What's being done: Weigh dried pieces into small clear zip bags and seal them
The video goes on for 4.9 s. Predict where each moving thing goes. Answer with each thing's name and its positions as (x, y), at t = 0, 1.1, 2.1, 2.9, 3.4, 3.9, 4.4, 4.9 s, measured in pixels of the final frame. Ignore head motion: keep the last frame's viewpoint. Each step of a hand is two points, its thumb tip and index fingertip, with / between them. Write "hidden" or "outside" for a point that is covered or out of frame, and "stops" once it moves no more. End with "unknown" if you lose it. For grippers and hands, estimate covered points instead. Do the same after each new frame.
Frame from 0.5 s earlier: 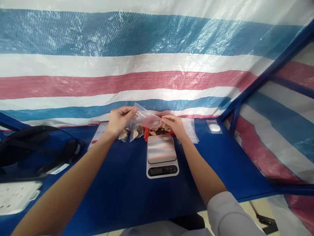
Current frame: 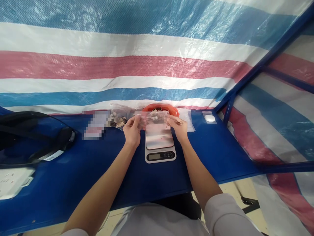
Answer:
small clear zip bag: (153, 121) (157, 130) (186, 119) (186, 117) (186, 121) stops
left hand: (141, 115)/(139, 118) (150, 122)/(150, 121) (181, 122)/(181, 117) (187, 133)/(186, 130) (187, 134)/(185, 129) (188, 133)/(185, 128) (171, 131)/(170, 126) (141, 139)/(141, 131)
right hand: (166, 119)/(166, 116) (168, 123)/(168, 120) (191, 109)/(189, 109) (190, 110)/(187, 107) (180, 118)/(176, 115) (182, 114)/(177, 111) (185, 128)/(180, 125) (175, 138)/(172, 132)

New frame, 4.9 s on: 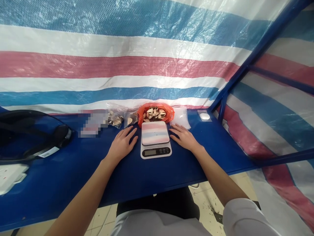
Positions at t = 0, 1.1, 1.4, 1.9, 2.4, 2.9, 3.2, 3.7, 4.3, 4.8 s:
small clear zip bag: (132, 117) (132, 117) (132, 117) (132, 115) (132, 115) (126, 118) (138, 120) (149, 124) (146, 126) (147, 124)
left hand: (136, 136)/(137, 129) (137, 138)/(137, 130) (135, 132)/(136, 126) (134, 123)/(137, 113) (133, 120)/(134, 114) (128, 119)/(124, 113) (134, 121)/(131, 116) (139, 122)/(139, 120) (132, 123)/(131, 119) (147, 120)/(148, 123)
right hand: (171, 135)/(168, 130) (171, 136)/(167, 130) (173, 132)/(169, 127) (171, 131)/(168, 127) (172, 131)/(168, 127) (172, 130)/(168, 126) (168, 125)/(163, 120) (160, 119)/(158, 114) (156, 122)/(156, 120) (149, 117)/(149, 116)

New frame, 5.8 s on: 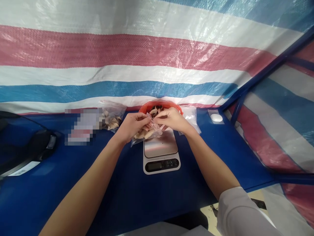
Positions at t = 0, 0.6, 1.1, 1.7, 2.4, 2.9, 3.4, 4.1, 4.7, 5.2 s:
small clear zip bag: (147, 130) (145, 128) (146, 130) (148, 127) (150, 129) (147, 126) (154, 115) (156, 102) stops
left hand: (155, 120)/(152, 123) (146, 121)/(142, 124) (148, 119)/(144, 124) (151, 126)/(151, 114) (155, 130)/(155, 113) (148, 131)/(146, 123) (151, 121)/(148, 117) (157, 102)/(151, 93) (157, 88)/(154, 95) (156, 93)/(151, 96)
right hand: (153, 122)/(153, 125) (158, 117)/(156, 119) (154, 121)/(152, 123) (158, 118)/(157, 120) (151, 120)/(153, 125) (157, 115)/(156, 117) (167, 103)/(165, 100) (169, 100)/(167, 101) (166, 104)/(165, 104) (170, 103)/(168, 105)

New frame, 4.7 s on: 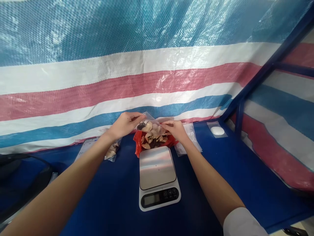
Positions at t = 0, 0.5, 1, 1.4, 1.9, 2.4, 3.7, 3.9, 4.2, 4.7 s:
small clear zip bag: (150, 125) (152, 125) (151, 124) (152, 123) (147, 124) (148, 124) (142, 121) (143, 124) (141, 128) (142, 124)
left hand: (147, 116)/(147, 120) (147, 120)/(144, 121) (145, 117)/(143, 120) (145, 117)/(144, 119) (141, 117)/(140, 119) (142, 117)/(141, 119) (134, 113)/(134, 114) (136, 116)/(136, 117) (136, 119)/(135, 121) (131, 114)/(131, 116)
right hand: (161, 125)/(160, 125) (165, 124)/(163, 125) (164, 125)/(162, 128) (164, 124)/(163, 126) (160, 128)/(159, 128) (162, 127)/(162, 126) (158, 126)/(156, 125) (157, 129)/(155, 128) (153, 133)/(152, 131) (155, 127)/(155, 128)

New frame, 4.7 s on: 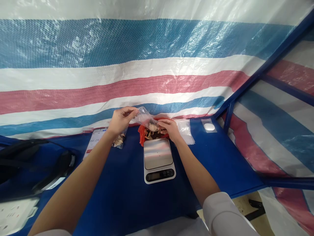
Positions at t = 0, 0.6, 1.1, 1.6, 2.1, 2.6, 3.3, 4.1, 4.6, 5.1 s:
small clear zip bag: (147, 119) (147, 121) (146, 120) (146, 120) (147, 121) (149, 121) (144, 121) (147, 127) (153, 140) (153, 146)
left hand: (139, 111)/(138, 112) (142, 115)/(140, 115) (142, 115)/(140, 115) (143, 115)/(141, 115) (145, 115)/(143, 116) (145, 116)/(144, 116) (141, 115)/(140, 115) (138, 122)/(138, 122) (142, 138)/(141, 139) (144, 143)/(144, 142)
right hand: (158, 122)/(157, 122) (156, 124)/(156, 123) (155, 124)/(154, 123) (152, 128)/(153, 123) (155, 126)/(155, 122) (157, 125)/(156, 121) (154, 124)/(153, 122) (157, 123)/(158, 120) (162, 139)/(162, 134) (163, 142)/(164, 139)

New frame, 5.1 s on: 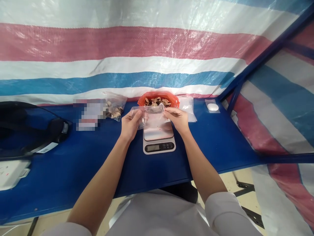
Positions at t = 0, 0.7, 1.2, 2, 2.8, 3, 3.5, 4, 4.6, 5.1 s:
small clear zip bag: (151, 118) (154, 123) (171, 119) (186, 108) (185, 111) (184, 111) (187, 108) stops
left hand: (142, 111)/(142, 113) (150, 113)/(149, 111) (171, 111)/(169, 113) (186, 123)/(187, 121) (186, 125)/(185, 121) (186, 125)/(184, 120) (182, 121)/(182, 118) (134, 121)/(135, 117) (137, 126)/(136, 117) (136, 125)/(136, 118)
right hand: (163, 113)/(163, 111) (166, 113)/(165, 110) (183, 107)/(181, 104) (188, 96)/(187, 95) (179, 107)/(175, 103) (179, 108)/(174, 104) (186, 105)/(182, 103) (178, 121)/(176, 115) (176, 125)/(171, 117) (176, 125)/(172, 118)

